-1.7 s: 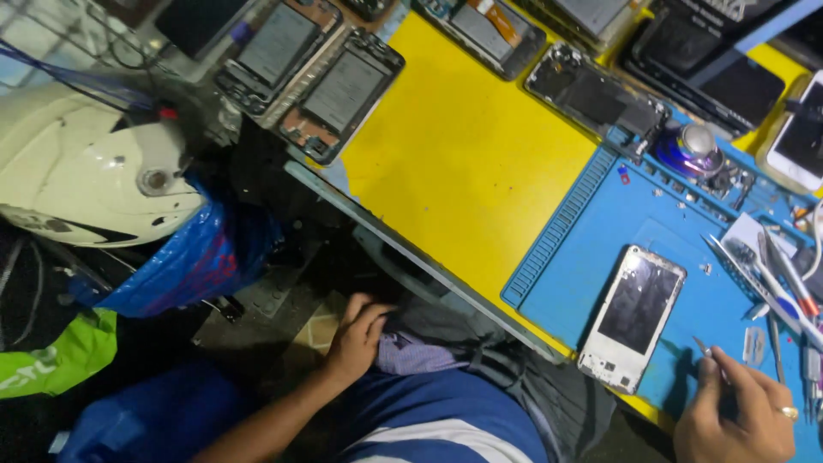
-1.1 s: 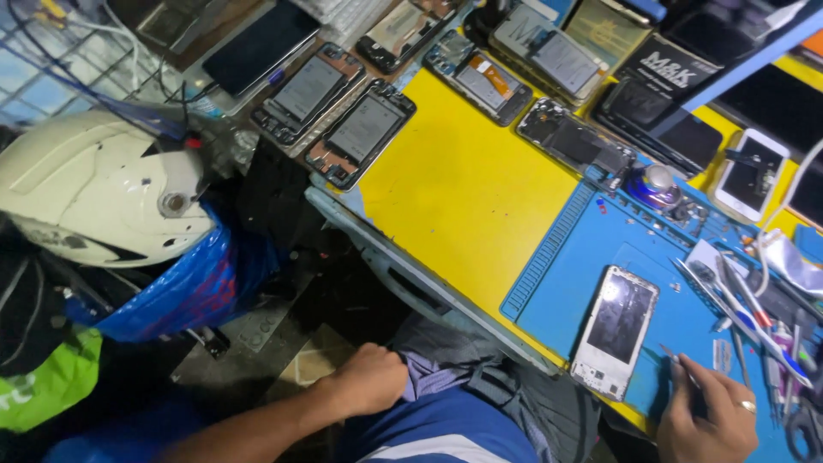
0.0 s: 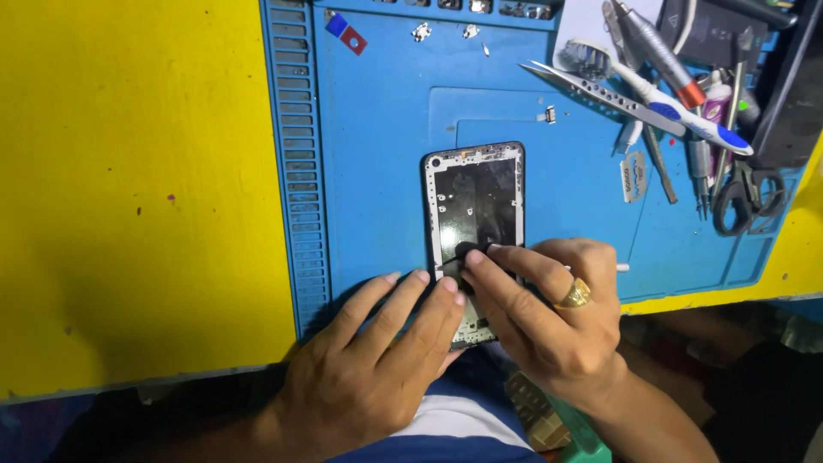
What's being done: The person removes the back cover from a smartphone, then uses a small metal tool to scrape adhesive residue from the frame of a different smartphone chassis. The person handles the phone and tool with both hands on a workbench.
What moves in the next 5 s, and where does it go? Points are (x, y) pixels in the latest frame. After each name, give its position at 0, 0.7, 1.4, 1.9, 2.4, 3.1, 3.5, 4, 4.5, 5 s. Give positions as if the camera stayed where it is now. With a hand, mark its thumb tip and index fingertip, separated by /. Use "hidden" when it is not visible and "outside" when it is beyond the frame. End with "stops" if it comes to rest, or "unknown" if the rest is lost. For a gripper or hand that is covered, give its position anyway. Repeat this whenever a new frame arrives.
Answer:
slim metal craft knife: (534, 266) (524, 255) (524, 260) (528, 257) (530, 244) (530, 222) (532, 222) (530, 204) (533, 185) (534, 166)
right hand: (473, 277)/(472, 256) (466, 263)/(465, 244) (465, 268)/(466, 248) (469, 268)/(468, 247) (469, 260)/(467, 236) (468, 236)/(467, 216) (469, 231)/(465, 214) (467, 218)/(464, 200) (466, 200)/(464, 180) (461, 187)/(460, 166)

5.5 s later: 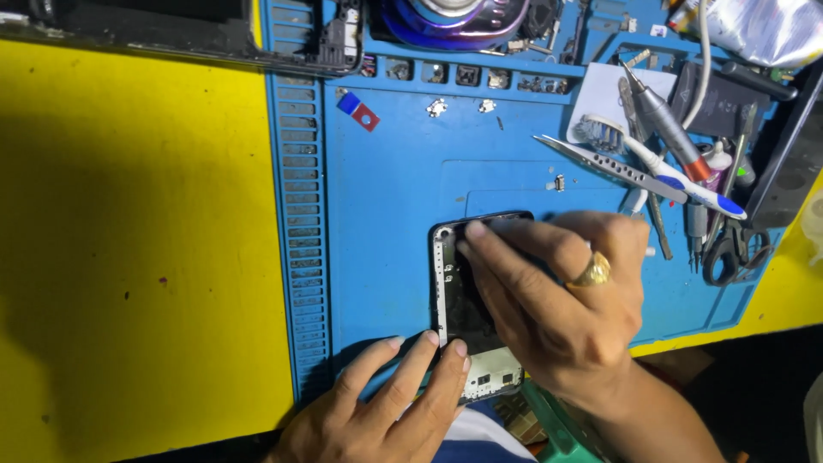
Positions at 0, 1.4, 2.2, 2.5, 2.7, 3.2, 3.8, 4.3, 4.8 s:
slim metal craft knife: (550, 242) (551, 357) (568, 357) (567, 372) (544, 405) (534, 421) stops
left hand: (469, 408)/(466, 369) (473, 411)/(468, 374) (465, 350)/(429, 368) outside (429, 406)/(417, 423) (440, 401)/(454, 391) (464, 393)/(456, 378) (461, 398)/(454, 378) (460, 401)/(453, 377)
right hand: (474, 248)/(474, 229) (480, 361)/(480, 341) (517, 349)/(518, 339) (516, 366)/(508, 350) (504, 407)/(485, 389) (479, 420)/(479, 404) (476, 418)/(474, 402) stops

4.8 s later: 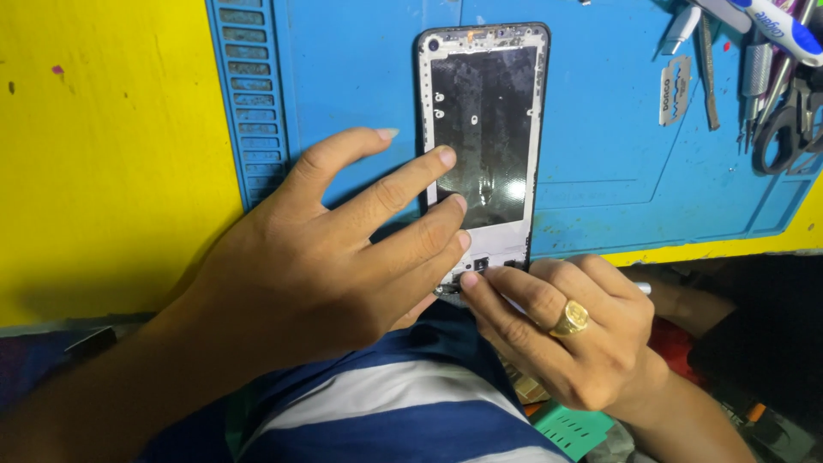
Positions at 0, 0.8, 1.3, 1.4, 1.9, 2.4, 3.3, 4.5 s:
white smartphone chassis with black centre panel: (481, 162) (480, 164) (481, 164) (483, 164) (483, 164) (484, 165) (478, 161) (550, 186)
slim metal craft knife: (544, 288) (547, 274) (549, 263) (550, 264) (549, 263) (551, 269) (682, 195) (564, 232)
left hand: (455, 264)/(447, 239) (448, 261)/(451, 244) (447, 263)/(454, 243) (449, 259)/(454, 244) (445, 256)/(449, 241) (451, 255)/(452, 244) (572, 192)/outside (450, 287)/(471, 139)
right hand: (474, 298)/(471, 279) (472, 293)/(468, 285) (463, 283)/(470, 288) (463, 283)/(474, 288) (468, 280)/(469, 270) (468, 285)/(475, 283) (671, 174)/(678, 155) (501, 261)/(491, 229)

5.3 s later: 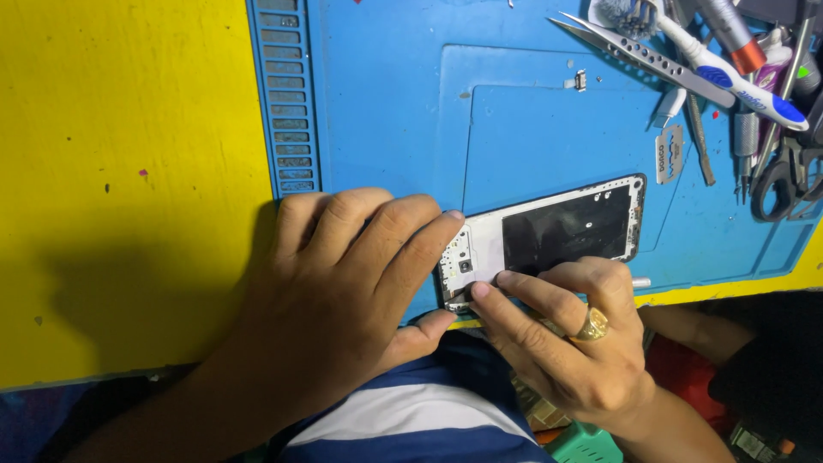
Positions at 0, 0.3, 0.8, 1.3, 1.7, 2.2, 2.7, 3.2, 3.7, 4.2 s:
slim metal craft knife: (549, 289) (548, 286) (550, 290) (554, 292) (553, 288) (553, 283) (550, 268) (550, 254) (550, 252) (543, 259)
right hand: (486, 311)/(481, 287) (482, 303)/(478, 276) (480, 304)/(480, 281) (482, 304)/(481, 281) (482, 303)/(481, 280) (482, 297)/(481, 275) (480, 285)/(477, 263) (472, 272)/(474, 248) (473, 269)/(472, 243) (479, 260)/(483, 236)

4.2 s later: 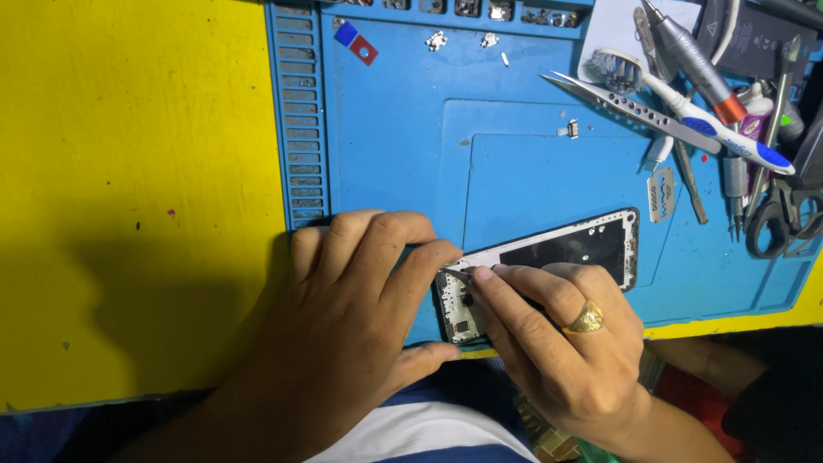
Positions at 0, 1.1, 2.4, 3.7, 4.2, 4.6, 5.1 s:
slim metal craft knife: (540, 295) (535, 292) (544, 303) (546, 328) (552, 348) stops
left hand: (454, 362)/(442, 256) (445, 357)/(446, 258) (444, 351)/(449, 260) (445, 349)/(449, 258) (445, 344)/(447, 261) (446, 354)/(456, 261) (441, 345)/(455, 265)
right hand: (480, 294)/(483, 271) (469, 295)/(474, 272) (471, 306)/(475, 287) (480, 339)/(480, 317) (486, 358)/(484, 335) (488, 347)/(484, 326) (488, 356)/(483, 333)

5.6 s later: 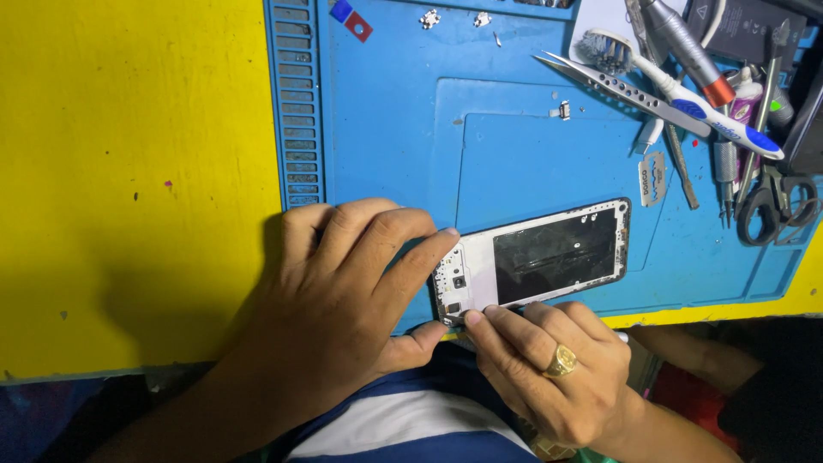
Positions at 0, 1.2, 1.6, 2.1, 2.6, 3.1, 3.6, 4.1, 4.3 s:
slim metal craft knife: (538, 329) (539, 305) (540, 308) (539, 306) (539, 307) (539, 308) (542, 309) (541, 301) (538, 300)
right hand: (480, 336)/(473, 314) (480, 331)/(472, 304) (479, 329)/(470, 305) (482, 330)/(473, 304) (483, 329)/(472, 303) (477, 325)/(473, 304) (479, 321)/(476, 302) (476, 312)/(474, 293) (469, 307)/(471, 290)

